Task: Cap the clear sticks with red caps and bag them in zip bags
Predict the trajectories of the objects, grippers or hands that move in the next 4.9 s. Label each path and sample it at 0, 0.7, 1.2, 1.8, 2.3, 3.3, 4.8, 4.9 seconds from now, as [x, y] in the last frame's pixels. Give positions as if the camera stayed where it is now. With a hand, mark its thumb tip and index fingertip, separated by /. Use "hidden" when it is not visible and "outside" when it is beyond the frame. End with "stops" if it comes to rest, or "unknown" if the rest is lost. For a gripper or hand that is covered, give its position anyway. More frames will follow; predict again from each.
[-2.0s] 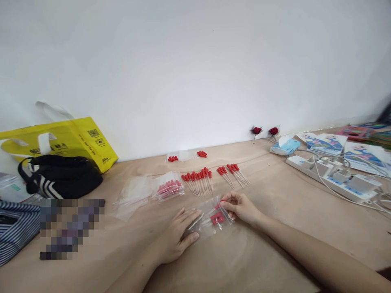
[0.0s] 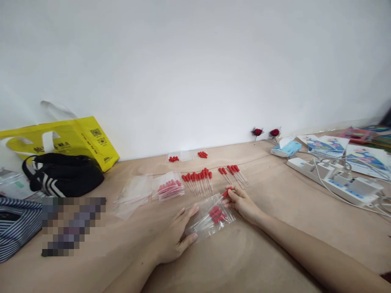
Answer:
red-capped clear stick: [220, 199] [206, 213] hidden hidden hidden hidden hidden hidden
red-capped clear stick: [229, 177] [229, 177] [229, 177] [227, 174] [237, 188] [217, 201] [207, 211] hidden
left hand: [194, 235]/[198, 208] [193, 237]/[201, 213] [195, 237]/[204, 217] [195, 236]/[205, 219] [196, 238]/[205, 223] [197, 236]/[204, 213] [196, 237]/[205, 216] [197, 237]/[205, 217]
right hand: [226, 189]/[227, 190] [214, 201]/[212, 208] [217, 198]/[218, 202] [223, 175]/[223, 175] [234, 182]/[240, 172] [222, 195]/[226, 194] [216, 200]/[218, 203] [217, 199]/[222, 200]

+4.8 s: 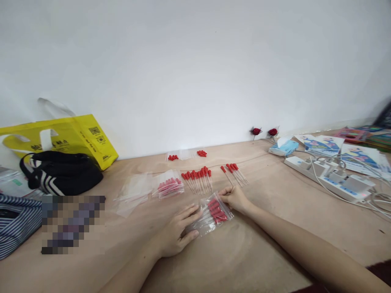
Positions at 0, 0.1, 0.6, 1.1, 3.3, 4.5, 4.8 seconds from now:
clear zip bag of red-capped sticks: [210, 214] [209, 214] [207, 216] [183, 211] [139, 201] stops
clear zip bag: hidden hidden hidden hidden hidden [168, 183] [191, 199]
bunch of empty zip bags: [134, 190] [134, 190] [134, 190] [134, 190] [136, 179] [156, 179] [156, 179]
left hand: [196, 233]/[204, 213] [196, 233]/[205, 214] [200, 218]/[202, 202] [191, 205]/[192, 199] [129, 182]/[125, 184] [164, 190]/[164, 191] [180, 190]/[178, 192]
right hand: [215, 198]/[217, 200] [216, 197]/[221, 197] [214, 205]/[221, 205] [215, 198]/[219, 201] [215, 208]/[218, 208] [214, 210]/[218, 209] [218, 216]/[213, 193]

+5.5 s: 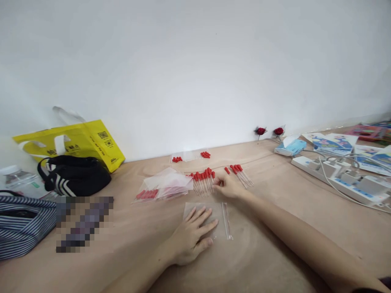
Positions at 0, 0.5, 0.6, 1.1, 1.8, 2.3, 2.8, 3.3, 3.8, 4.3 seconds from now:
red-capped clear stick: [214, 181] [214, 179] [216, 176] [236, 194] [234, 195] [221, 207] [212, 217] [210, 227] [216, 219] [216, 219]
red-capped clear stick: [230, 175] [230, 175] [230, 175] [230, 175] [230, 175] [230, 175] [230, 175] [230, 175] [231, 175] [239, 186]
right hand: [214, 188]/[214, 187] [213, 180]/[213, 176] [213, 178]/[215, 172] [236, 185]/[240, 178] [235, 186]/[240, 182] [228, 199]/[230, 198] [219, 218]/[217, 216] [222, 227]/[221, 224] [231, 175]/[230, 172] [237, 182]/[242, 168]

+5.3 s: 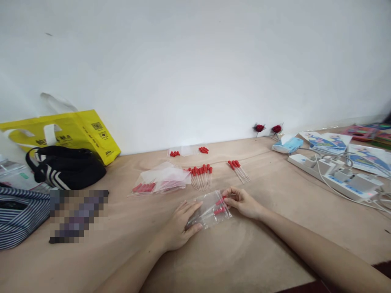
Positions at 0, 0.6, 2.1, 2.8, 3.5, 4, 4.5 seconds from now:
red-capped clear stick: [215, 204] [209, 211] hidden hidden hidden hidden hidden
red-capped clear stick: [236, 171] [236, 171] [236, 185] [208, 209] hidden hidden hidden
red-capped clear stick: hidden [236, 171] [236, 171] [236, 171] [223, 182] [226, 180] [234, 190]
right hand: [223, 200]/[224, 197] [219, 207]/[219, 206] [231, 183]/[242, 171] [218, 201]/[219, 202] [221, 183]/[223, 182] [224, 178]/[226, 183] [232, 181]/[237, 175]

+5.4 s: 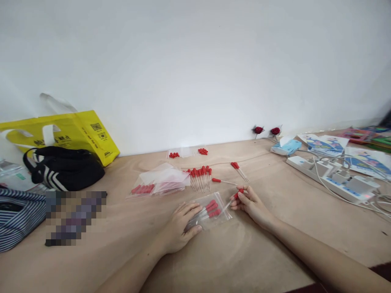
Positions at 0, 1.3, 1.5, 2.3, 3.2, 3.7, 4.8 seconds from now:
red-capped clear stick: [230, 203] [207, 209] hidden hidden hidden hidden hidden
red-capped clear stick: [223, 182] [223, 182] [223, 182] [223, 182] [239, 188] [233, 189] [218, 200]
right hand: [239, 191]/[239, 190] [219, 213]/[226, 218] [218, 218]/[223, 220] [222, 201]/[226, 206] [241, 179]/[243, 173] [234, 182]/[239, 182] [221, 195]/[225, 194]

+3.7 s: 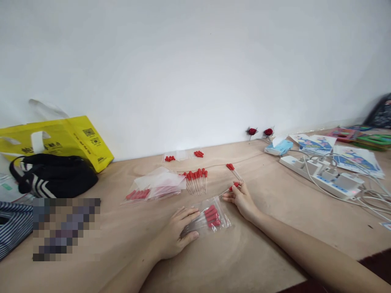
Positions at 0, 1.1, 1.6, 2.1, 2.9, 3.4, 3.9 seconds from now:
clear zip bag: [206, 216] [205, 216] [204, 215] [205, 215] [199, 219] [130, 209] [126, 202]
red-capped clear stick: [228, 191] [213, 203] [208, 204] hidden hidden hidden hidden
left hand: [196, 234]/[203, 214] [196, 233]/[201, 210] [195, 233]/[201, 209] [194, 231]/[202, 213] [208, 218]/[203, 208] [138, 193]/[136, 193] [138, 187]/[133, 182]
right hand: [230, 184]/[235, 184] [217, 198]/[221, 196] [212, 201]/[215, 199] [213, 194]/[214, 200] [214, 199]/[214, 202] stops

